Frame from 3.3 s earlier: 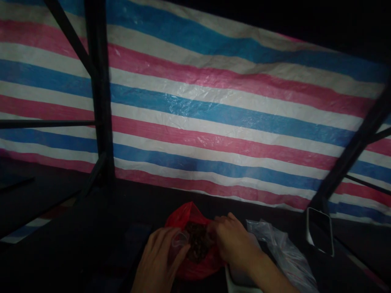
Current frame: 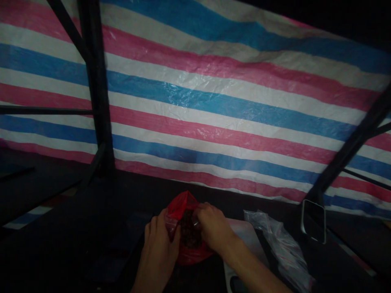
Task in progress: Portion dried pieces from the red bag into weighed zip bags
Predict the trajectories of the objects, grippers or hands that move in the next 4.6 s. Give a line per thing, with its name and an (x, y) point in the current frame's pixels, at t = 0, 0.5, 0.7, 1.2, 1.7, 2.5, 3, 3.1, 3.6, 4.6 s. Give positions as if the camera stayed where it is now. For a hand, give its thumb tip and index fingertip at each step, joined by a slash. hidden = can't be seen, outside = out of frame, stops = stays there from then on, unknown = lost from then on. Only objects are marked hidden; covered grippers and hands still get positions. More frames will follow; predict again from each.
small clear zip bag: (172, 226) (165, 226) (165, 225) (174, 224) (179, 228) (185, 228) (172, 218) (169, 223) (160, 244) (194, 235)
small clear scoop cup: (196, 219) (193, 233) (192, 231) (198, 219) (186, 219) (203, 221) (206, 229) hidden hidden (202, 226)
left hand: (176, 222)/(168, 210) (176, 221)/(173, 212) (177, 222)/(174, 211) (180, 221)/(177, 208) (178, 228)/(181, 213) (179, 230)/(186, 208) (182, 210)/(174, 198) (177, 215)/(169, 204) (166, 233)/(167, 226) (201, 232)/(194, 216)
right hand: (205, 222)/(195, 221) (204, 235)/(191, 225) (195, 236)/(185, 229) (200, 226)/(195, 218) (191, 227)/(181, 220) (205, 225)/(196, 217) (211, 226)/(203, 229) (209, 224)/(202, 227) (210, 238)/(193, 232) (209, 233)/(193, 227)

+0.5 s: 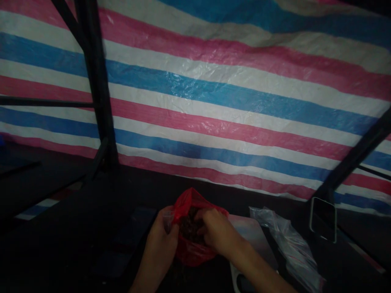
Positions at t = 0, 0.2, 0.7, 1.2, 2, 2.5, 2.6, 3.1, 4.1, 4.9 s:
small clear zip bag: (169, 221) (169, 221) (178, 220) (183, 223) (189, 223) (176, 213) (173, 219) (164, 239) (198, 231) (192, 226)
small clear scoop cup: (197, 229) (196, 226) (203, 215) (190, 215) (207, 217) (210, 225) hidden hidden (207, 222) (204, 218)
left hand: (180, 217)/(176, 207) (181, 217)/(177, 207) (184, 216)/(181, 203) (182, 223)/(185, 208) (183, 225)/(190, 204) (186, 206)/(178, 193) (181, 210)/(173, 199) (170, 228)/(170, 221) (206, 228)/(198, 212) (201, 231)/(196, 210)
right hand: (208, 231)/(195, 220) (199, 232)/(189, 224) (204, 222)/(199, 214) (195, 223)/(185, 216) (209, 221)/(200, 212) (216, 222)/(207, 225) (213, 220)/(206, 223) (214, 234)/(197, 228) (214, 229)/(198, 224) (207, 224)/(193, 217)

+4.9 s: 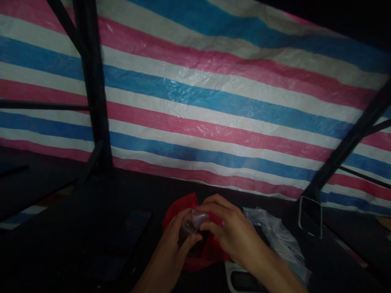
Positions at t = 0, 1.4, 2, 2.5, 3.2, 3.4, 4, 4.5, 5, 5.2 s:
small clear zip bag: (188, 227) (172, 231) (177, 231) (171, 232) (201, 224) (204, 230) (244, 239) stops
small clear scoop cup: (200, 218) (197, 218) (188, 222) hidden hidden hidden hidden (193, 233) stops
left hand: (197, 231)/(192, 212) (180, 224)/(177, 219) (183, 225)/(184, 222) (178, 232)/(167, 214) (198, 221)/(198, 203) (201, 215)/(199, 207) (200, 244)/(209, 238) (194, 268)/(202, 246) (198, 253)/(210, 234) (201, 252)/(213, 231)
right hand: (203, 224)/(189, 217) (202, 225)/(190, 217) (198, 226)/(177, 220) (184, 235)/(179, 233) (206, 213)/(203, 220) (214, 212)/(211, 220) (265, 229)/(259, 226) (276, 248)/(268, 245) (280, 245)/(272, 244) (278, 245)/(270, 245)

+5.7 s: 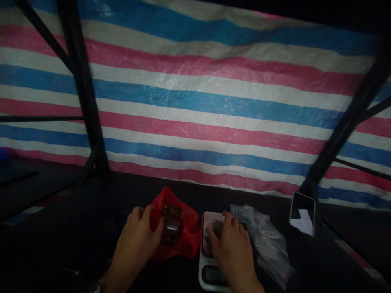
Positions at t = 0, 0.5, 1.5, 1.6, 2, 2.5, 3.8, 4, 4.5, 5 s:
red plastic bag of dried pieces: (173, 225) (171, 227) (170, 226) (170, 227) (171, 226) (169, 226) (162, 224) stops
small clear zip bag: (216, 229) (204, 213) (174, 210) (174, 210) (177, 209) (194, 206) (225, 238) stops
left hand: (158, 217)/(155, 212) (147, 224)/(149, 210) (148, 222)/(150, 212) (149, 222)/(150, 211) (153, 222)/(152, 210) (152, 217)/(158, 205) (198, 207)/(204, 207) (178, 220)/(185, 217) (173, 252)/(186, 242) (162, 256)/(180, 247)
right hand: (215, 228)/(222, 216) (198, 215)/(200, 199) (178, 210)/(164, 201) (179, 209)/(166, 198) (180, 209)/(168, 197) (191, 204)/(193, 185) (239, 213)/(236, 211) (248, 222)/(244, 221) (247, 228)/(244, 228) (244, 226)/(242, 226)

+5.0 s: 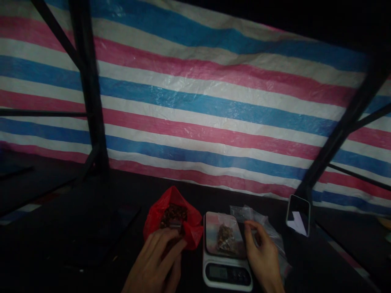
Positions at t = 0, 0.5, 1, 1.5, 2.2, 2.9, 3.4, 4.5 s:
small clear zip bag: (227, 236) (226, 232) (216, 224) (212, 222) (210, 228) (199, 221) (198, 221) (196, 203)
left hand: (170, 252)/(187, 243) (203, 235)/(211, 227) (214, 211)/(216, 213) (208, 209)/(212, 210) (209, 214)/(213, 219) (198, 205)/(202, 210) (198, 203)/(203, 214) (165, 208)/(173, 201)
right hand: (246, 224)/(243, 225) (233, 211)/(235, 206) (220, 207)/(225, 195) (218, 207)/(222, 195) (212, 212)/(217, 197) (204, 207)/(206, 196) (202, 209)/(206, 191) (247, 208)/(250, 209)

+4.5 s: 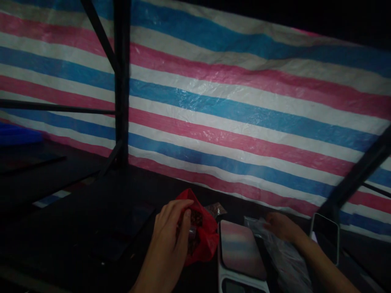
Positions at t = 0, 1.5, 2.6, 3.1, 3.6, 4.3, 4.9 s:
small clear scoop cup: hidden (189, 235) hidden (197, 219) (197, 217) stops
small clear zip bag: hidden (216, 272) (169, 227) (165, 220) (189, 219) (177, 216) (170, 214)
left hand: (186, 212)/(193, 205) outside/(231, 253) (177, 208)/(185, 221) (176, 218)/(176, 214) (192, 225)/(194, 207) (185, 213)/(183, 216) (177, 198)/(175, 213)
right hand: (265, 221)/(268, 222) (222, 264)/(212, 240) (196, 232)/(188, 229) (198, 226)/(192, 218) (206, 221)/(187, 212) (203, 218)/(194, 215) (204, 220)/(195, 211)

